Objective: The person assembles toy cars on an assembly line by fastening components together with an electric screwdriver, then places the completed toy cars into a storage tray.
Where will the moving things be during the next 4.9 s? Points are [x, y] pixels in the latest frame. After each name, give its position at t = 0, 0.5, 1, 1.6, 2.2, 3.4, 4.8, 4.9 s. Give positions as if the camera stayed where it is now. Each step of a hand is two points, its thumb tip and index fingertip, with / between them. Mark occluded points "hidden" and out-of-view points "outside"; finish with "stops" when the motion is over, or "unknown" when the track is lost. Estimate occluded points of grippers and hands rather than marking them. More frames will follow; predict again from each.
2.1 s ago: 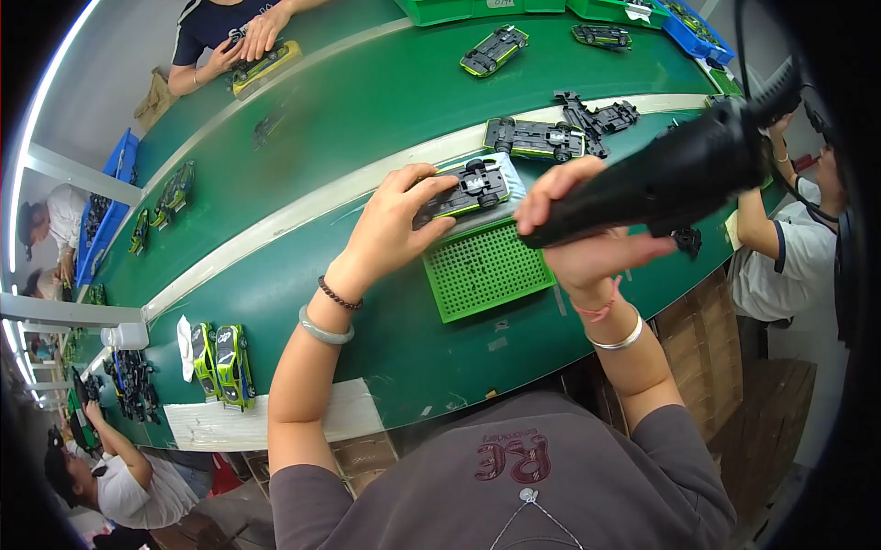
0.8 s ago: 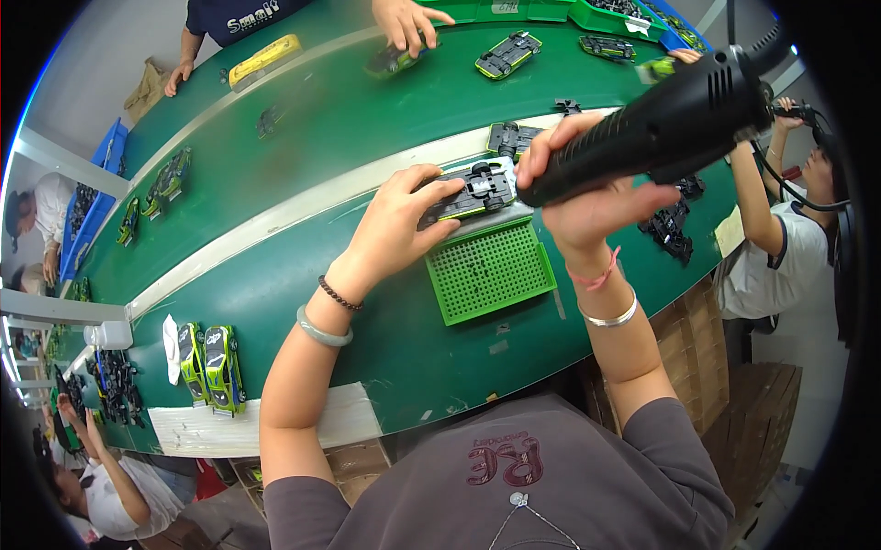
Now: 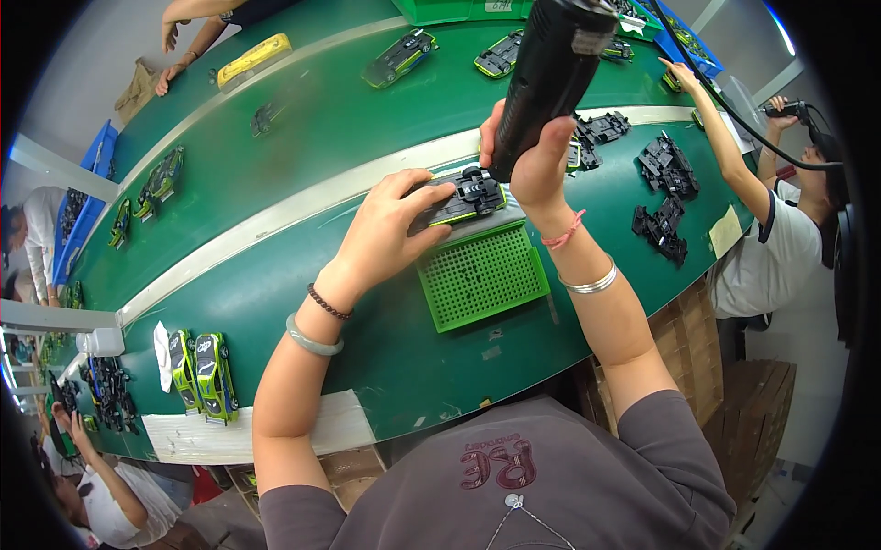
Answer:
black electric screwdriver: [548, 76] [573, 84] [556, 155] [564, 143] [448, 77] [619, 74] [643, 177] [632, 173]
lime green toy car: [457, 199] [456, 198] [447, 201] [435, 203] [424, 210] [441, 198] [203, 206] [156, 252]
left hand: [443, 231]/[449, 188] [442, 230]/[450, 188] [443, 232]/[451, 189] [416, 243]/[405, 171] [413, 243]/[409, 184] [402, 238]/[395, 187] [196, 225]/[194, 201] [158, 279]/[148, 255]
right hand: [578, 122]/[492, 131] [604, 138]/[503, 121] [593, 219]/[479, 188] [602, 214]/[484, 176] [492, 138]/[386, 143] [678, 133]/[522, 103] [654, 222]/[595, 181] [651, 214]/[593, 177]

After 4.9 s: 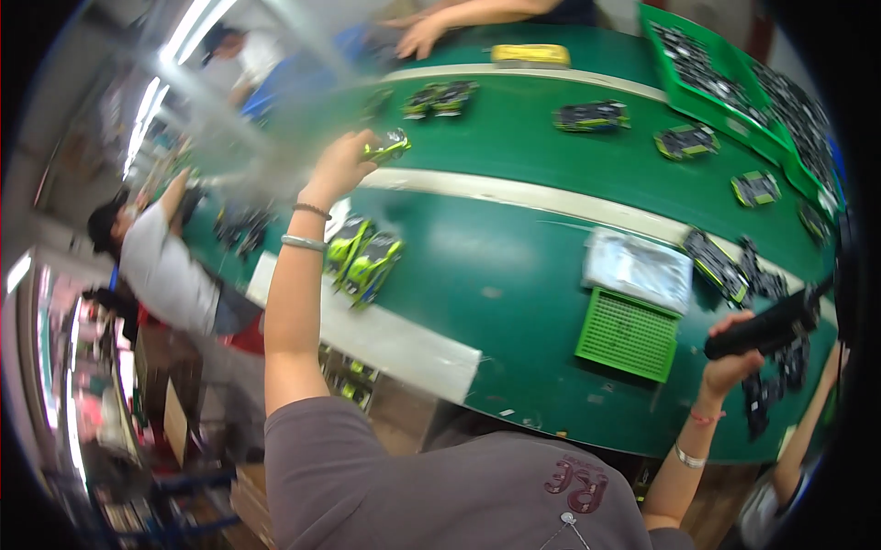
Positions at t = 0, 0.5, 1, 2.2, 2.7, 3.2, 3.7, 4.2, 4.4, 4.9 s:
black electric screwdriver: [765, 327] [769, 310] [765, 326] [766, 332] [769, 329] [746, 294] [722, 278] [789, 295] [789, 267] [763, 230]
lime green toy car: [383, 146] [296, 418] hidden hidden hidden hidden hidden hidden hidden hidden
lime green toy car: [686, 140] [686, 140] [686, 140] [691, 202] [648, 266] [647, 263] [643, 261] [648, 264] hidden hidden
left hand: [370, 166]/[374, 143] [293, 401]/[284, 403] [286, 381]/[285, 391] [659, 216]/[686, 195] [613, 282]/[645, 260] [617, 291]/[646, 262] stops
right hand: [759, 367]/[738, 315] [775, 343]/[746, 295] [765, 360]/[738, 311] [752, 374]/[723, 320] [759, 373]/[728, 317] [738, 360]/[674, 278] [716, 340]/[663, 274] [789, 372]/[735, 260] [792, 331]/[739, 243] [764, 268]/[707, 236]

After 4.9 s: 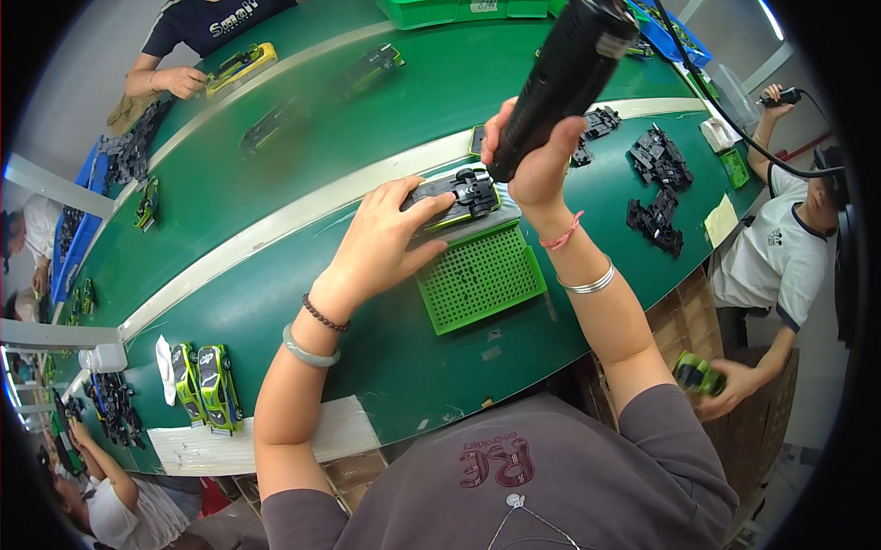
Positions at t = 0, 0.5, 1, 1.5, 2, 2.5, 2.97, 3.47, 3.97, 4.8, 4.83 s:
black electric screwdriver: [562, 82] [541, 80] [571, 173] [539, 167] [508, 78] [393, 94] [362, 103] [656, 166] [631, 175] [631, 164] [632, 162]
lime green toy car: hidden hidden [448, 198] [444, 199] [413, 214] [417, 214] [427, 210] [268, 182] [317, 153] [140, 388] [143, 413]
right hand: [588, 120]/[497, 129] [572, 104]/[489, 130] [602, 243]/[484, 205] [556, 240]/[464, 202] [577, 151]/[404, 135] [428, 144]/[362, 163] [383, 144]/[360, 175] [683, 219]/[592, 171] [649, 223]/[581, 190] [653, 199]/[589, 167] [655, 195]/[588, 165]

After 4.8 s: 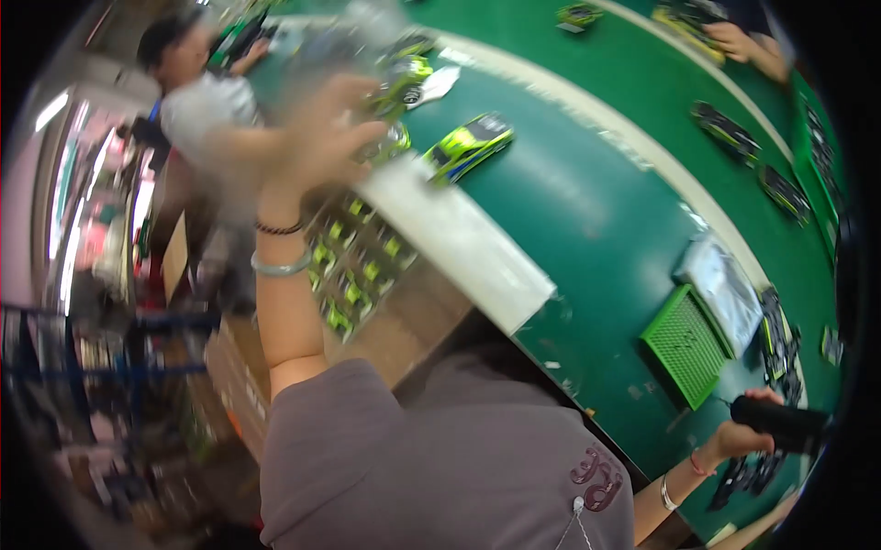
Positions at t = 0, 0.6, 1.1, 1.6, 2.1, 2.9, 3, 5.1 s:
black electric screwdriver: [782, 422] [785, 415] [779, 427] [775, 420] [779, 420] [792, 409] [792, 399] [824, 349]
lime green toy car: [392, 82] [319, 337] hidden hidden hidden hidden hidden hidden
lime green toy car: [725, 132] [725, 132] [725, 132] [741, 158] [756, 187] [730, 293] stops
left hand: [378, 129]/[374, 96] [314, 327]/[303, 331] [582, 145]/[591, 122] [748, 171]/[762, 149] [735, 192]/[753, 177] [696, 289]/[729, 280] [697, 290]/[729, 280] [691, 279]/[726, 275]
right hand: [768, 452]/[768, 389] [779, 444]/[779, 384] [758, 459]/[762, 394] [756, 450]/[754, 386] [760, 446]/[755, 384] [762, 471]/[760, 355] [763, 458]/[754, 344] [808, 393]/[792, 310]

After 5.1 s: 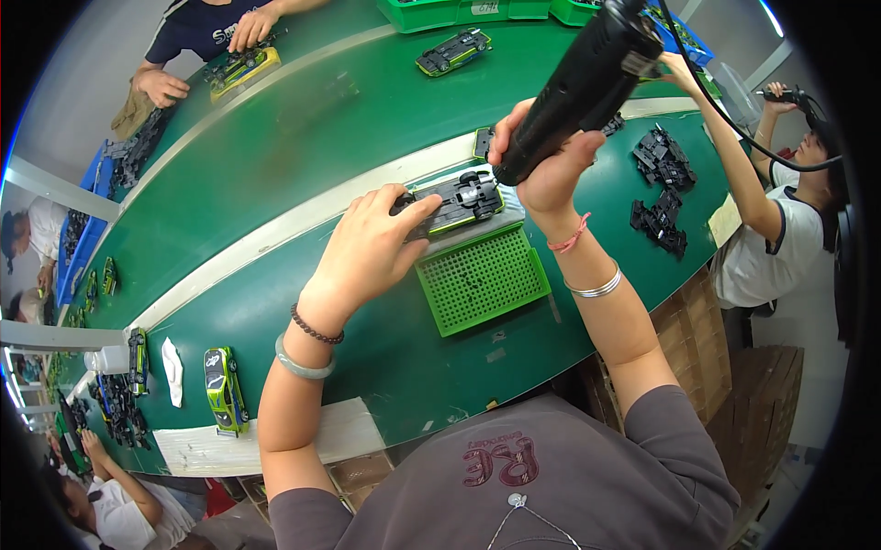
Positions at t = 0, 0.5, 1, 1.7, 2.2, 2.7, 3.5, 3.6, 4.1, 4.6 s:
black electric screwdriver: [578, 94] [534, 88] [594, 180] [562, 191] [575, 173] [439, 88] [379, 113] [468, 88] [630, 182] [626, 183]
lime green toy car: [452, 202] [450, 206] [448, 204] [446, 203] [439, 205] [430, 213] [445, 204] [426, 211] [232, 202] [395, 122]
left hand: [419, 242]/[434, 197] [415, 244]/[435, 199] [416, 243]/[436, 199] [416, 241]/[436, 199] [409, 255]/[403, 188] [404, 248]/[396, 196] [412, 252]/[403, 196] [402, 247]/[396, 199] [245, 201]/[230, 169] [413, 115]/[404, 95]
right hand: [615, 145]/[512, 123] [563, 104]/[485, 131] [635, 248]/[503, 207] [582, 268]/[480, 220] [616, 250]/[486, 207] [483, 158]/[377, 158] [415, 156]/[369, 177] [516, 153]/[393, 143] [650, 229]/[578, 191] [647, 234]/[574, 197]

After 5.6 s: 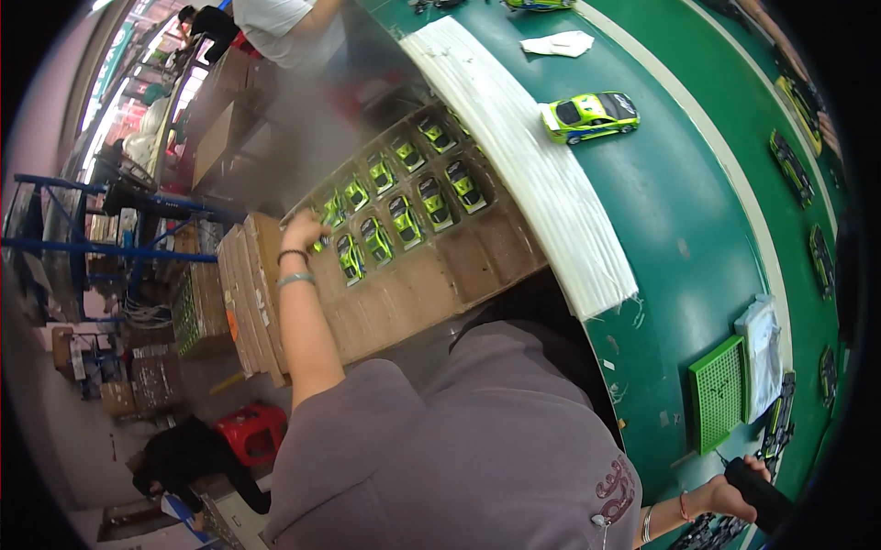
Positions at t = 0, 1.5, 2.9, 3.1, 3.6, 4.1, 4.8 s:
black electric screwdriver: [760, 495] [754, 500] [786, 450] [791, 439] hidden hidden hidden
lime green toy car: [791, 168] [801, 200] [769, 359] stops
left hand: [330, 228]/[318, 221] [785, 204]/[801, 188] [746, 351]/[772, 357] stops
right hand: [747, 522]/[765, 468] [731, 523]/[750, 462] [757, 485]/[770, 397] [763, 472]/[770, 388] unknown

